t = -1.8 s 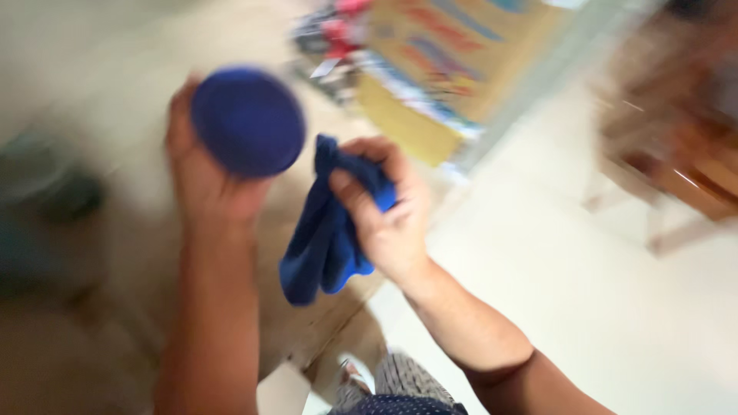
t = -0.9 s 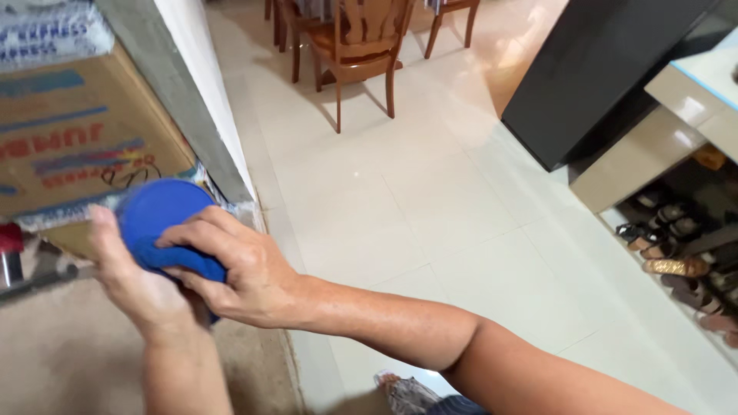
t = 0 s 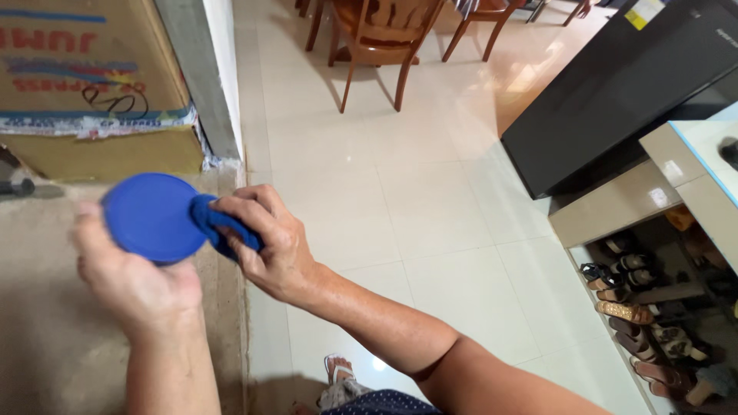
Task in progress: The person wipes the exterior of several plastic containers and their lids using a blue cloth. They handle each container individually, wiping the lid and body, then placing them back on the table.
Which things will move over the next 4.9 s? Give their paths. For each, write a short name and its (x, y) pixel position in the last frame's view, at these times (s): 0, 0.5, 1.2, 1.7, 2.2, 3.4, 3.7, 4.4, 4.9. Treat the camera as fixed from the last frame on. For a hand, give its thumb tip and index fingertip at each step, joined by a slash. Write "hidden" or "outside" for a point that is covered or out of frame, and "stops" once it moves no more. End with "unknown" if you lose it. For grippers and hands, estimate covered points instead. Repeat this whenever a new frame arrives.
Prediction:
round dark blue plastic lid: (155, 218) (121, 190) (28, 145) (40, 133) (17, 115) (176, 195) (193, 179) (389, 122) (472, 56)
blue cloth: (225, 226) (156, 181) (46, 158) (76, 147) (83, 146) (195, 224) (221, 205) (411, 161) (489, 81)
left hand: (80, 213)/(116, 203) (68, 185)/(100, 189) outside/(12, 134) outside/(17, 121) outside (148, 177)/(167, 195) (154, 167)/(175, 179) (360, 96)/(383, 98) (476, 52)/(458, 45)
right hand: (226, 230)/(212, 204) (135, 167)/(117, 135) (42, 173)/(5, 134) (60, 145)/(39, 113) (70, 139)/(40, 102) (181, 183)/(171, 169) (221, 193)/(211, 174) (421, 126)/(416, 114) (479, 76)/(488, 68)

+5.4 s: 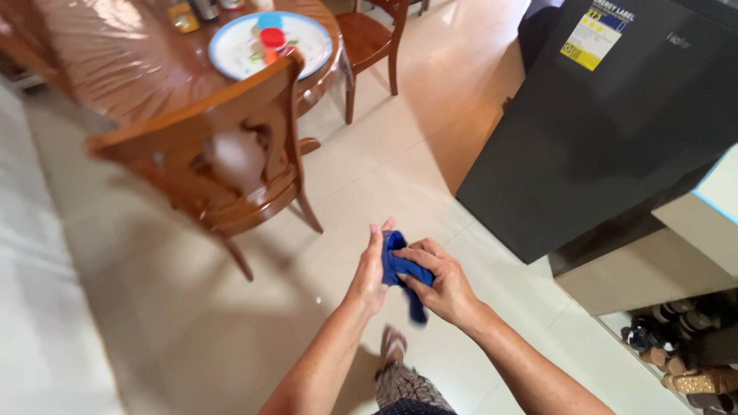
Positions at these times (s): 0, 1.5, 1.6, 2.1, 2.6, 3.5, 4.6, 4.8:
round dark blue plastic lid: (391, 251) outside outside outside hidden hidden outside outside
blue cloth: (409, 273) outside outside outside outside outside outside outside
left hand: (370, 227)/(393, 219) outside outside outside outside outside outside outside
right hand: (404, 277)/(396, 255) outside outside outside outside outside outside outside

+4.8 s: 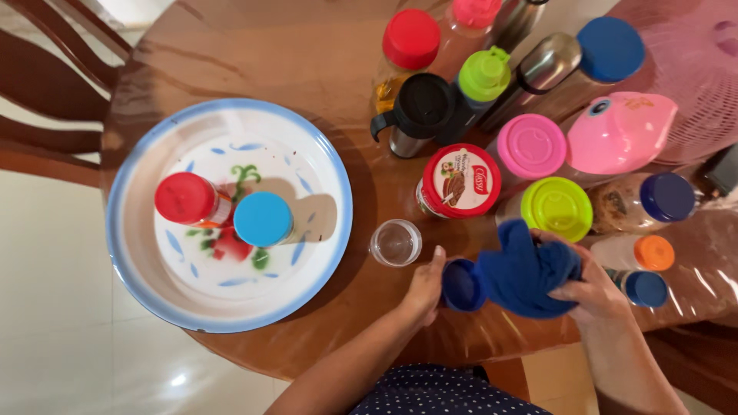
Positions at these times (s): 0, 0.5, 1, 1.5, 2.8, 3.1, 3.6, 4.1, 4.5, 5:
blue cloth: (527, 273) (385, 242) (389, 234) (408, 308) (456, 322) (437, 305) (439, 267) (404, 271) (418, 270) (416, 283)
clear plastic jar with orange label: (395, 243) (395, 243) (382, 246) (371, 271) (398, 270) (387, 249) (394, 227) (389, 234) (397, 245) (400, 234)
left hand: (438, 249)/(463, 261) (433, 270)/(440, 261) (403, 271)/(411, 266) (350, 293)/(379, 262) (380, 294)/(404, 263) (361, 273)/(381, 248) (377, 245)/(380, 220) (381, 246)/(382, 227) (396, 275)/(377, 234) (369, 258)/(363, 218)
right hand: (555, 295)/(532, 237) (411, 281)/(378, 250) (400, 270)/(388, 247) (438, 328)/(409, 321) (462, 319)/(451, 306) (423, 307)/(443, 299) (426, 266)/(446, 259) (407, 271)/(393, 267) (423, 271)/(413, 252) (416, 281)/(405, 279)

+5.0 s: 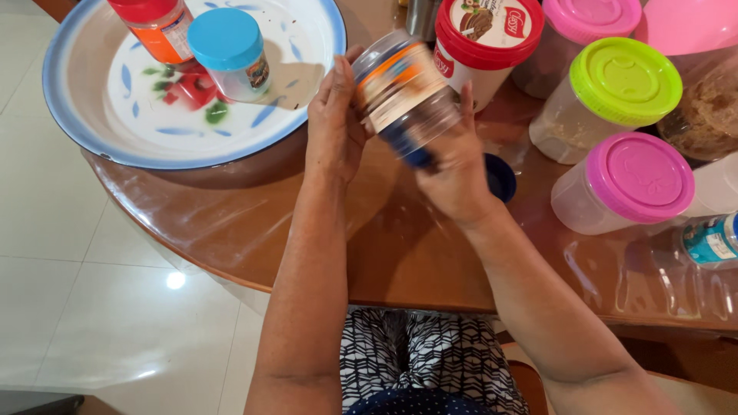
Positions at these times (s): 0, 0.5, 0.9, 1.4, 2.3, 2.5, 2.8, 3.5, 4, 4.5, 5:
blue cloth: (413, 145) (426, 134) (410, 149) (411, 154) (407, 156) (411, 146) (399, 152) (420, 144) (416, 142) (401, 147) (416, 125)
clear plastic jar with orange label: (406, 97) (406, 105) (373, 94) (400, 106) (393, 109) (382, 104) (389, 107) (416, 87) (387, 109) (366, 100) (346, 77)
left hand: (347, 68)/(357, 52) (397, 95)/(374, 58) (352, 78)/(349, 60) (393, 92)/(370, 65) (386, 86)/(361, 66) (370, 81)/(348, 65) (379, 84)/(360, 71) (373, 87)/(361, 49) (372, 91)/(366, 58) (346, 76)/(345, 58) (319, 65)/(321, 46)
right hand: (414, 150)/(396, 124) (414, 130)/(411, 102) (406, 165)/(395, 129) (383, 187)/(390, 106) (393, 180)/(377, 143) (405, 182)/(389, 126) (413, 168)/(380, 126) (413, 148)/(403, 109) (396, 172)/(395, 111) (383, 171)/(387, 134) (480, 128)/(408, 92)

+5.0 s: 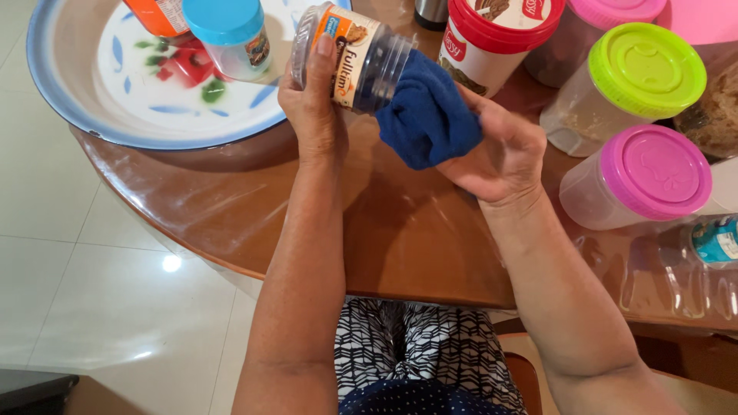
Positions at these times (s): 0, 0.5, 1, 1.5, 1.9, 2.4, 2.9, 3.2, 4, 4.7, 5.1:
blue cloth: (427, 113) (441, 148) (447, 125) (432, 127) (463, 122) (448, 123) (467, 115) (449, 142) (476, 135) (465, 71) (421, 113)
clear plastic jar with orange label: (352, 60) (403, 78) (388, 85) (399, 87) (416, 92) (404, 88) (425, 104) (396, 153) (421, 144) (381, 117) (374, 105)
left hand: (323, 45)/(326, 25) (393, 73)/(362, 18) (363, 51)/(362, 54) (378, 68)/(378, 58) (423, 142)/(409, 51) (398, 88)/(389, 53) (434, 157)/(403, 75) (359, 124)/(399, 128) (413, 151)/(433, 131) (406, 148)/(345, 80) (416, 130)/(348, 86)
right hand: (497, 118)/(419, 77) (431, 116)/(429, 90) (495, 88)/(446, 79) (425, 122)/(433, 93) (480, 85)/(469, 82) (449, 102)/(452, 98) (472, 79)/(471, 77) (437, 127)/(431, 115) (466, 104)/(458, 92) (535, 45)/(517, 42) (404, 117)/(414, 56)

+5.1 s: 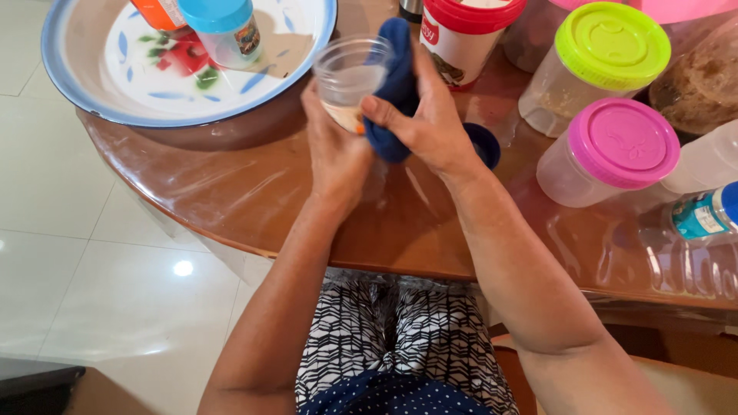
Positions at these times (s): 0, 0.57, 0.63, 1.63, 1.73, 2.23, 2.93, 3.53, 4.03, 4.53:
blue cloth: (394, 92) (420, 92) (420, 88) (415, 95) (412, 97) (442, 111) (397, 118) (411, 120) (406, 122) (407, 112)
clear plastic jar with orange label: (352, 86) (376, 103) (378, 94) (370, 98) (368, 99) (387, 116) (357, 108) (373, 104) (358, 108) (371, 58)
left hand: (392, 109)/(327, 69) (388, 126)/(340, 67) (386, 121)/(331, 68) (369, 101)/(346, 75) (386, 104)/(350, 76) (365, 113)/(374, 101) (371, 107)/(357, 95) (349, 101)/(354, 80) (344, 99)/(370, 90) (329, 25)/(349, 47)
right hand: (375, 94)/(388, 38) (425, 48)/(404, 43) (426, 51)/(410, 42) (420, 60)/(414, 54) (421, 59)/(413, 52) (435, 55)/(415, 60) (376, 157)/(399, 62) (388, 113)/(403, 66) (400, 83)/(389, 58) (414, 71)/(399, 76)

